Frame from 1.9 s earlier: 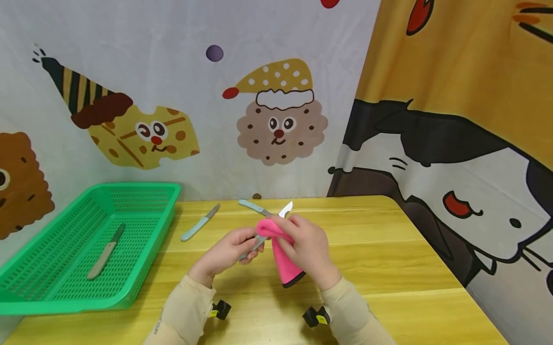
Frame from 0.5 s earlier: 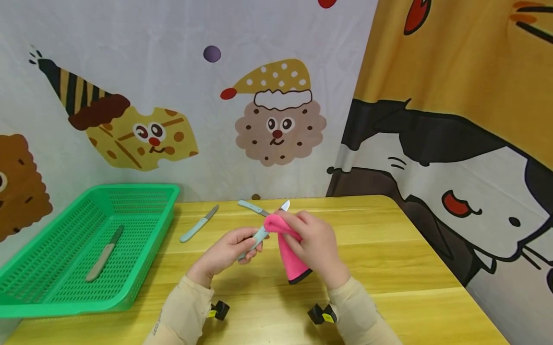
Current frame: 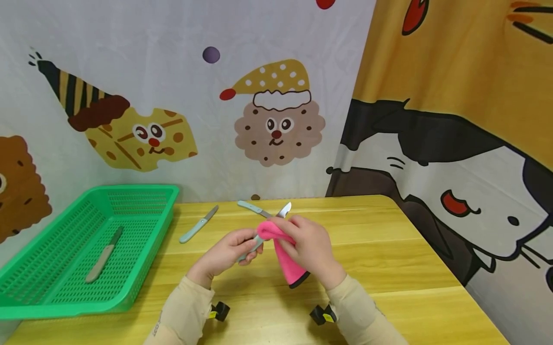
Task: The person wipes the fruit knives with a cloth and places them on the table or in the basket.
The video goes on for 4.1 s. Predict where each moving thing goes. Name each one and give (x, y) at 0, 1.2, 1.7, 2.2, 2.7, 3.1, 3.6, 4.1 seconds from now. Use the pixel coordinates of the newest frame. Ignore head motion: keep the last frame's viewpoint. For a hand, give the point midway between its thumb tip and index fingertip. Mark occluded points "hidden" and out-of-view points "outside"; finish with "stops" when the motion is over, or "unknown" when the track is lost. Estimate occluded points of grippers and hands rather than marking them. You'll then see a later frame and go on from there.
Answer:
pink cloth: (285, 255) (301, 235) (308, 229) (307, 234) (296, 242) (274, 248) (274, 242) (291, 227)
fruit knife with light blue handle: (261, 238) (265, 237) (252, 219) (238, 206) (243, 208) (251, 213) (257, 219) (260, 216)
left hand: (261, 246) (265, 245) (251, 232) (236, 214) (235, 213) (243, 217) (252, 222) (252, 221)
right hand: (273, 231) (299, 208) (310, 203) (308, 206) (293, 214) (270, 221) (273, 214) (294, 201)

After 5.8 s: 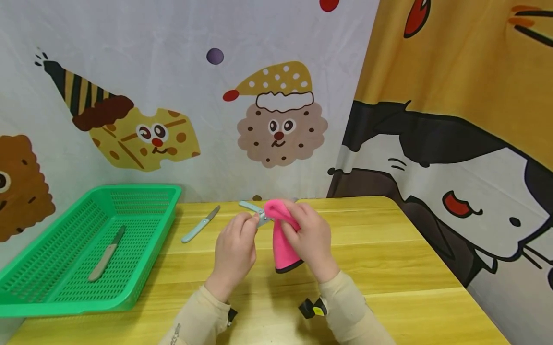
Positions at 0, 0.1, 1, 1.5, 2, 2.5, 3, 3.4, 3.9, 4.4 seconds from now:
pink cloth: (283, 239) (285, 237) (305, 223) (286, 241) (276, 245) (293, 231) (304, 230) (314, 233) (326, 243) (329, 248)
fruit knife with light blue handle: (263, 218) (264, 217) (256, 211) (257, 214) (257, 219) (261, 217) (260, 221) (247, 219) (217, 216) (182, 203)
left hand: (257, 222) (257, 222) (249, 218) (251, 218) (255, 221) (256, 221) (255, 225) (240, 226) (209, 225) (173, 211)
right hand: (282, 211) (285, 209) (310, 197) (284, 212) (274, 216) (293, 205) (306, 204) (315, 208) (327, 218) (329, 223)

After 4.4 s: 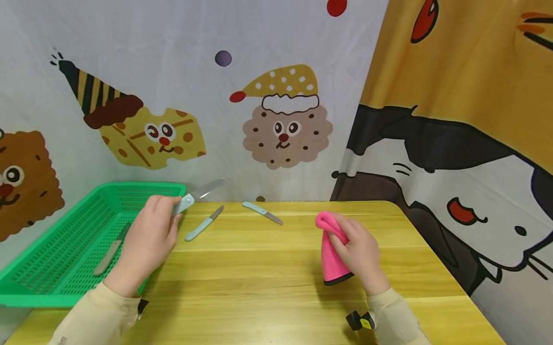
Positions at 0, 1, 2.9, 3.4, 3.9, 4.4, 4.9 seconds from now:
pink cloth: (331, 250) (327, 254) (305, 267) (307, 266) (316, 261) (317, 254) (311, 248)
fruit knife with light blue handle: (188, 201) (141, 184) hidden hidden (138, 254) stops
left hand: (178, 209) (134, 190) unknown
right hand: (331, 225) (326, 230) (300, 239) (303, 238) (313, 234) (315, 227) (310, 221)

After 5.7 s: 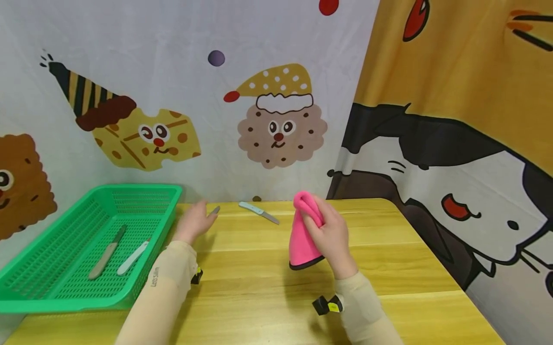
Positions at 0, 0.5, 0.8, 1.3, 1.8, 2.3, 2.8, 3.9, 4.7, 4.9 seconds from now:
pink cloth: (302, 233) (292, 236) (289, 237) (281, 243) (282, 244) (283, 244) (294, 236) (279, 248) (282, 246) (288, 239)
fruit knife with light blue handle: (213, 214) (206, 221) (206, 221) (204, 223) (209, 224) (214, 216) (231, 206) (254, 229) (261, 235) (262, 233)
left hand: (212, 208) (205, 222) (202, 228) (201, 231) (202, 232) (220, 217) (239, 207) (259, 234) (265, 240) (266, 239)
right hand: (306, 206) (295, 209) (291, 210) (282, 215) (281, 217) (284, 216) (296, 209) (272, 222) (274, 221) (282, 214)

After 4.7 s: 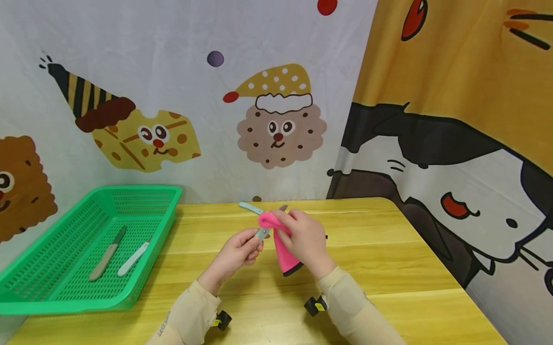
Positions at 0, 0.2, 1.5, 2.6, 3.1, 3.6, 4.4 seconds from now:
pink cloth: (283, 245) (289, 239) (290, 243) (282, 241) (293, 230) (303, 222) (282, 246)
fruit knife with light blue handle: (262, 234) (263, 232) (255, 225) (258, 230) (259, 231) (258, 228) (254, 226)
right hand: (274, 221) (282, 214) (285, 217) (274, 216) (288, 204) (302, 197) (273, 220)

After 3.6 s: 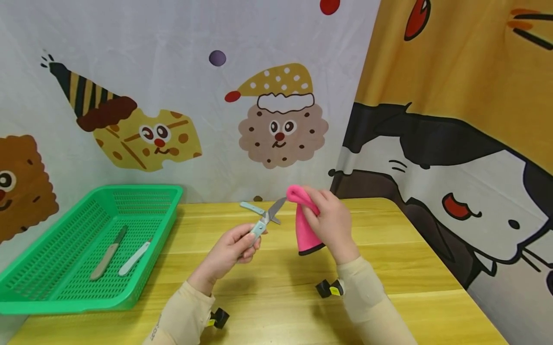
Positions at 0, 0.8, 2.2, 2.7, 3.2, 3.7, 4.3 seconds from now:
pink cloth: (305, 222) (284, 246) (288, 236) (299, 227) (307, 226) (309, 230) (306, 236)
fruit knife with light blue handle: (259, 228) (255, 226) (260, 229) (261, 232) (258, 229) (244, 216) (249, 211)
left hand: (263, 235) (259, 235) (264, 236) (266, 238) (261, 236) (247, 227) (244, 215)
right hand: (303, 197) (275, 220) (282, 210) (297, 201) (308, 201) (310, 204) (306, 208)

